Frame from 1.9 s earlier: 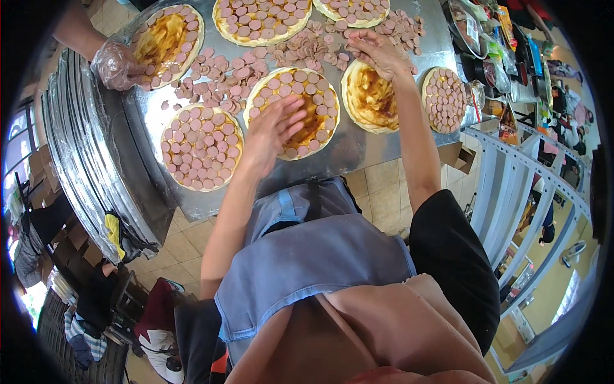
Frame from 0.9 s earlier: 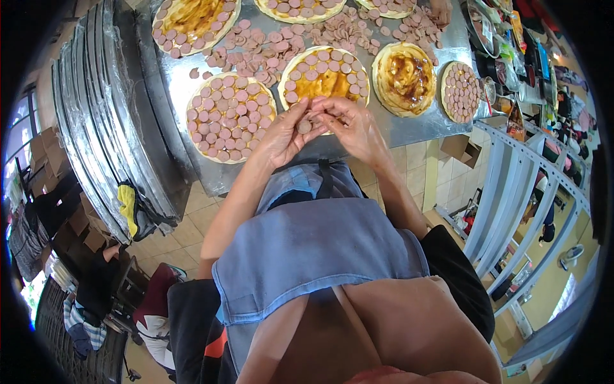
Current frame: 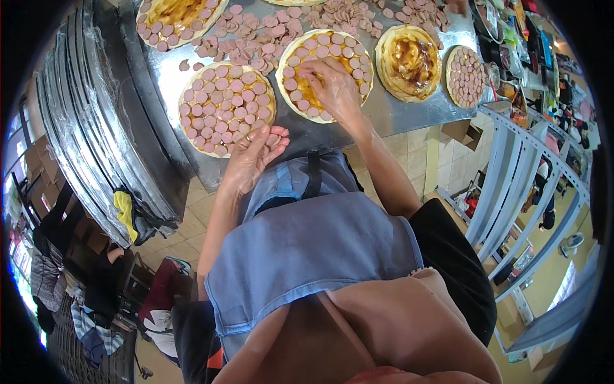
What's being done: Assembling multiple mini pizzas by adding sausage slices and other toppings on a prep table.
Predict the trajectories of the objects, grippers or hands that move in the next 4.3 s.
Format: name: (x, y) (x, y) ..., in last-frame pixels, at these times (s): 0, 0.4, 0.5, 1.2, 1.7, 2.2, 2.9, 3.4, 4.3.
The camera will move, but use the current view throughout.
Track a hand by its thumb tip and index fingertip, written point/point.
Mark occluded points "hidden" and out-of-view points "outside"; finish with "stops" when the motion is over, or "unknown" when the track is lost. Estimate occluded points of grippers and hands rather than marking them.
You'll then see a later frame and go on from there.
right hand: (308, 77)/(305, 71) (317, 83)/(308, 72) (316, 82)/(306, 71) (290, 138)/(286, 128) (310, 98)/(314, 94) (313, 83)/(313, 77) (291, 137)/(287, 128) (297, 133)/(295, 127) (322, 96)/(320, 90)

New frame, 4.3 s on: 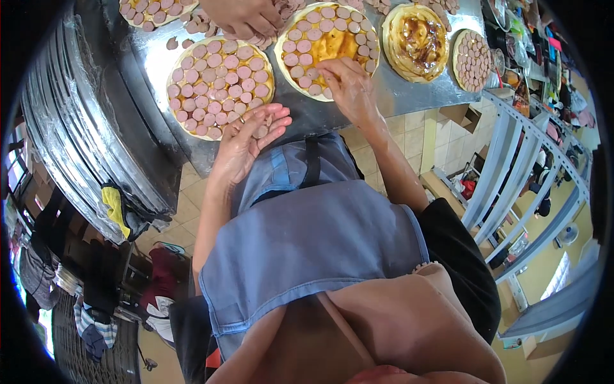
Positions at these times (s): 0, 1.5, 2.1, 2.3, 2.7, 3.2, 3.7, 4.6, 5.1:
handful of sausage slices: (263, 128) (251, 136) (231, 137) (232, 134) (258, 131) (261, 132) hidden hidden (263, 136)
left hand: (260, 112)/(277, 107) (243, 118)/(265, 112) (207, 129)/(239, 105) (209, 125)/(239, 104) (241, 116)/(271, 108) (256, 120)/(276, 113) unknown
right hand: (325, 73)/(322, 66) (243, 84)/(244, 77) (201, 33)/(193, 22) (212, 81)/(210, 75) (269, 141)/(262, 132) (333, 77)/(333, 71) (326, 95)/(325, 87) (326, 86)/(325, 79) (325, 98)/(319, 89)

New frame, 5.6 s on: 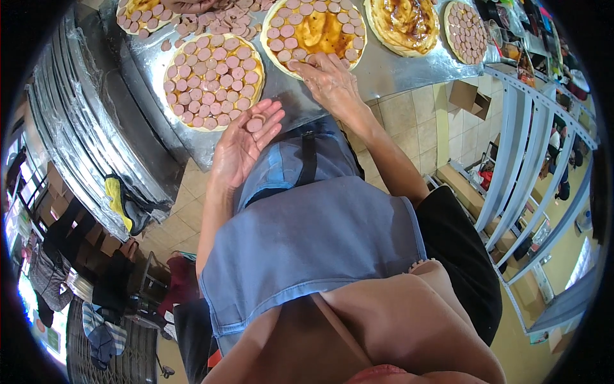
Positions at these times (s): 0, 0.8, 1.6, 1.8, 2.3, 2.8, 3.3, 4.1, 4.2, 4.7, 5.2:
handful of sausage slices: (255, 123) (286, 113) (315, 111) (317, 112) (320, 113) (326, 114) (322, 117) hidden hidden hidden hidden
left hand: (244, 111)/(269, 103) (273, 107)/(290, 103) (306, 109)/(317, 107) (308, 111)/(318, 108) (310, 114)/(320, 109) (316, 109)/(326, 103) (314, 110)/(322, 103) (308, 106)/(323, 95) (309, 105)/(324, 93) unknown
right hand: (308, 76)/(296, 66) (296, 118)/(293, 110) (335, 64)/(331, 59) (329, 62)/(326, 58) (332, 66)/(325, 60) (338, 103)/(329, 98) (340, 56)/(333, 51) (336, 111)/(330, 103) (338, 96)/(334, 90) (344, 48)/(343, 44) (349, 48)/(349, 45)

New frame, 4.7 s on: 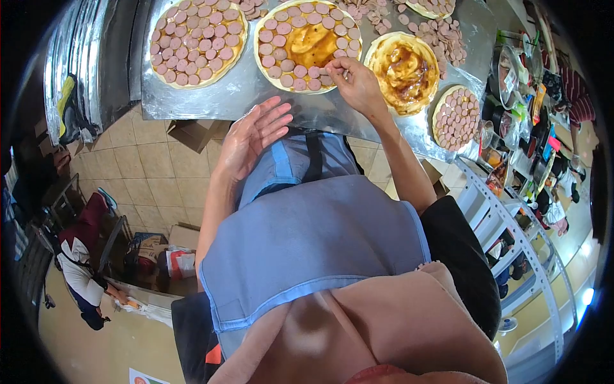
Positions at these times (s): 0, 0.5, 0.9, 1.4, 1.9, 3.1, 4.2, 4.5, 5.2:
right hand: (329, 70)/(331, 67) (333, 72)/(334, 69) (386, 34)/(390, 31) (390, 28)/(390, 21) outside (383, 22)/(391, 19) (296, 40)/(300, 34) (304, 41)/(301, 35) (383, 28)/(390, 26)

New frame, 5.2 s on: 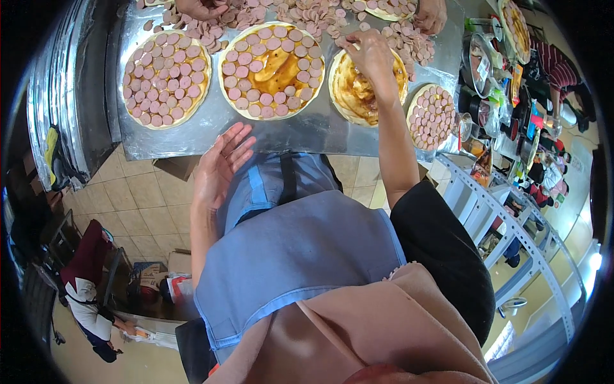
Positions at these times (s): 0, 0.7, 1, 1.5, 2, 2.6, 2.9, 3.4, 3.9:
round sausage slice: (341, 42) (331, 52) (314, 63) (269, 118) (265, 124) (274, 99) (280, 52) (268, 57) (268, 58)
right hand: (344, 40)/(351, 35) (334, 53)/(334, 49) (321, 67)/(318, 60) (283, 125)/(275, 116) (274, 127)/(268, 115) (282, 99)/(276, 92) (285, 56)/(285, 50) (276, 67)/(271, 58) (280, 68)/(272, 57)

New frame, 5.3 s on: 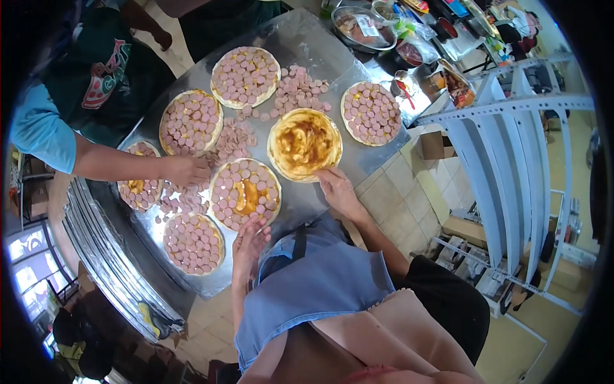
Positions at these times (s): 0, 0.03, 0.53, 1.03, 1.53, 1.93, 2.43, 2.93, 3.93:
left hand: (249, 227)/(256, 219) (252, 225)/(259, 217) (269, 216)/(273, 208) (267, 228)/(267, 221) (270, 225)/(271, 218) (271, 226)/(271, 219) (268, 237)/(270, 228) (262, 245)/(264, 235) (259, 242)/(261, 232)
right hand: (321, 181)/(316, 174) (325, 176)/(319, 169) (317, 112)/(312, 108) (304, 95)/(301, 92) (313, 90)/(311, 83) (316, 86)/(312, 87) (272, 120)/(270, 119) (195, 186)/(194, 182) (254, 127)/(251, 122)

